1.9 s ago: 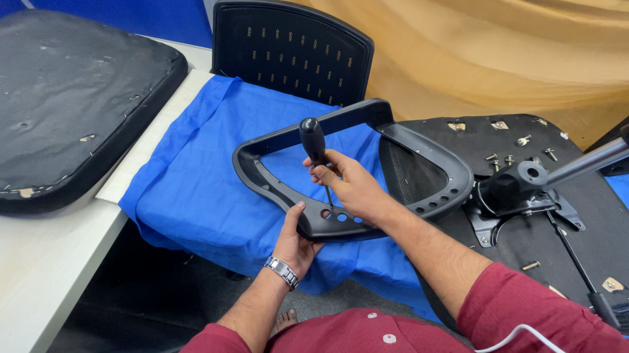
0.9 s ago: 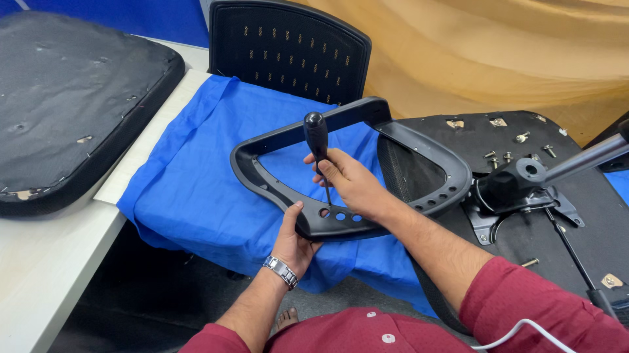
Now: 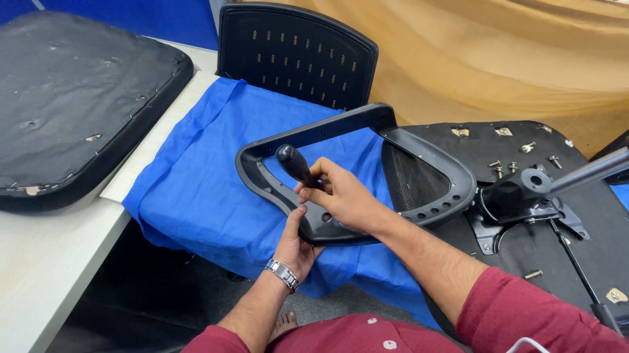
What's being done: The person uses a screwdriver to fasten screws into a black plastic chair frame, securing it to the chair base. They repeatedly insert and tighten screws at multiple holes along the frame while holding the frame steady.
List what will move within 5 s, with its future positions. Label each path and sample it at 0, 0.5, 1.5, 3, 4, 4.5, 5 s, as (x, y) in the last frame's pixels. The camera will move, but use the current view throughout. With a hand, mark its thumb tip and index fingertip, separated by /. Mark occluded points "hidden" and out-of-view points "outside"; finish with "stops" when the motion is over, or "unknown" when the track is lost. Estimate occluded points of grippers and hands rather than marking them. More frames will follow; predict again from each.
black plastic chair armrest frame: (354, 233) (356, 232) (357, 232) (358, 231) (355, 231) (359, 231) (392, 191)
black-handled screwdriver: (308, 178) (311, 172) (316, 160) (322, 163) (335, 161) (375, 172) (420, 216)
left hand: (301, 209)/(314, 209) (302, 208)/(315, 211) (301, 208)/(316, 212) (298, 207)/(314, 211) (297, 207)/(312, 211) (302, 206)/(320, 211) (350, 199)/(357, 197)
right hand: (306, 193)/(307, 183) (310, 186)/(305, 178) (311, 172)/(309, 169) (319, 177)/(311, 163) (321, 175)/(326, 170) (356, 182)/(355, 182) (402, 201)/(398, 214)

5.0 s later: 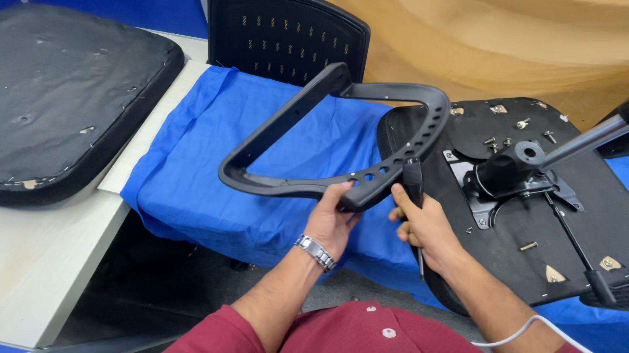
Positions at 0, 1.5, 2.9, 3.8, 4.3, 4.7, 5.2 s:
black plastic chair armrest frame: (387, 176) (415, 174) (433, 180) (438, 180) (439, 158) (440, 155) (437, 151)
black-handled screwdriver: (416, 201) (502, 234) (496, 228) (509, 222) (425, 185) (398, 187) (383, 202)
left hand: (345, 185)/(352, 183) (312, 197)/(299, 178) (329, 192)/(355, 199) (338, 202)/(355, 203) (343, 204)/(347, 213) (320, 184)/(354, 203) (332, 213)/(353, 206)
right hand: (397, 187)/(394, 200) (480, 232)/(482, 227) (474, 226)/(477, 223) (485, 224)/(483, 218) (411, 203)/(410, 197) (390, 203)/(388, 199) (376, 221)/(377, 222)

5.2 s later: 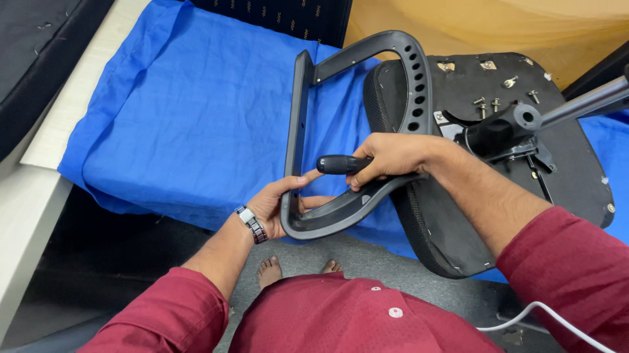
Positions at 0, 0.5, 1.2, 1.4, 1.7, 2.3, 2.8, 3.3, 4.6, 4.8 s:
black plastic chair armrest frame: (421, 108) (420, 106) (420, 107) (421, 107) (422, 110) (418, 114) (420, 116) (415, 117) (396, 172) (398, 169)
black-handled screwdriver: (360, 166) (354, 172) (351, 176) (352, 176) (353, 177) (356, 170) (356, 171) (355, 176) (380, 111) (390, 99)
left hand: (304, 179)/(326, 170) (305, 182)/(327, 173) (307, 179)/(330, 175) (309, 182)/(330, 177) (309, 180)/(323, 185) (311, 172)/(307, 203) (311, 171)/(304, 203) (306, 186)/(303, 199) (298, 187)/(333, 212) (297, 188)/(330, 203)
right hand: (353, 188)/(352, 187) (351, 192)/(350, 187) (348, 196)/(345, 186) (349, 197)/(347, 185) (350, 197)/(348, 186) (356, 185)/(353, 179) (353, 188)/(350, 179) (349, 198)/(354, 185) (359, 119)/(363, 111) (386, 87)/(372, 87)

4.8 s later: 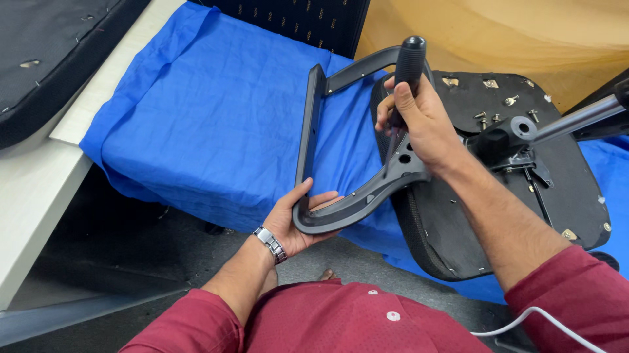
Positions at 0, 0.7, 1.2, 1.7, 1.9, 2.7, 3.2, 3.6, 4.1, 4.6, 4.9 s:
black plastic chair armrest frame: (405, 165) (427, 117) stops
black-handled screwdriver: (402, 98) (391, 121) (385, 125) (380, 125) (367, 132) (386, 134) (393, 129) (400, 125) (420, 119) (362, 142) (353, 160)
left hand: (306, 179)/(337, 197) (302, 178)/(330, 188) (302, 179)/(329, 189) (303, 179)/(329, 188) (302, 179)/(329, 188) (300, 177)/(328, 186) (312, 185)/(302, 216) (337, 187)/(338, 164) (334, 161)/(334, 165) (328, 142)/(334, 160) (317, 141)/(329, 157)
right hand: (399, 86)/(386, 87) (395, 112)/(385, 111) (388, 117)/(377, 117) (376, 129)/(369, 113) (362, 146)/(354, 127) (369, 144)/(369, 128) (378, 133)/(379, 124) (388, 126)/(388, 116) (389, 112)/(389, 106) (339, 158)/(338, 148) (354, 165)/(344, 153)

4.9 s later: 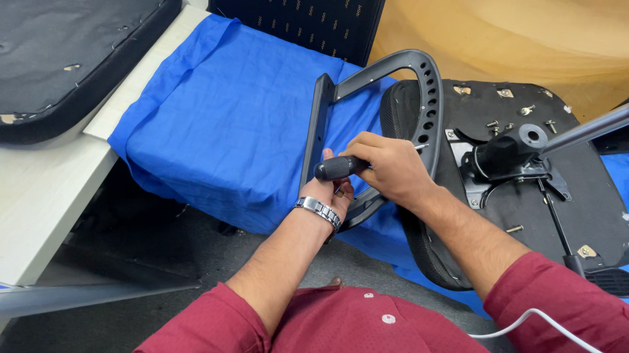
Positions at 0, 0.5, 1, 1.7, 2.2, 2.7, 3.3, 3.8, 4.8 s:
black plastic chair armrest frame: (430, 127) (430, 127) (430, 127) (458, 136) (451, 142) (438, 139) (434, 137) stops
black-handled screwdriver: (356, 164) (358, 157) (358, 168) (348, 150) (348, 164) (346, 161) (343, 163) (342, 162) (339, 130)
left hand: (325, 147)/(337, 163) (332, 161)/(338, 163) (340, 203)/(349, 238) (312, 175)/(319, 177) (321, 192)/(306, 228) (315, 184)/(324, 186) (325, 191)/(327, 189) (326, 189)/(330, 188) (328, 187)/(331, 186)
right hand: (357, 169)/(347, 157) (353, 167)/(347, 151) (358, 186)/(355, 177) (339, 168)/(337, 167) (342, 181)/(339, 180) (336, 177)/(338, 180) (333, 184)/(340, 186) (333, 182)/(339, 184) (331, 138)/(332, 145)

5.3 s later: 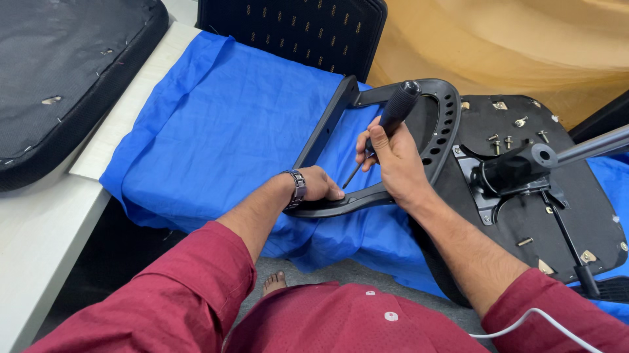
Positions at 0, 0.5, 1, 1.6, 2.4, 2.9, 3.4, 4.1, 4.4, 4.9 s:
black-handled screwdriver: (383, 129) (385, 132) (370, 140) (373, 138) (365, 144) (368, 148) (372, 153) (375, 156) (363, 151) (353, 150)
right hand: (372, 126)/(368, 132) (375, 126)/(371, 132) (360, 137)/(357, 146) (362, 136)/(359, 146) (361, 158)/(354, 146) (363, 159)/(356, 148) (365, 163)/(360, 160) (362, 165)/(358, 166) (353, 166)/(354, 150) (349, 164)/(340, 149)

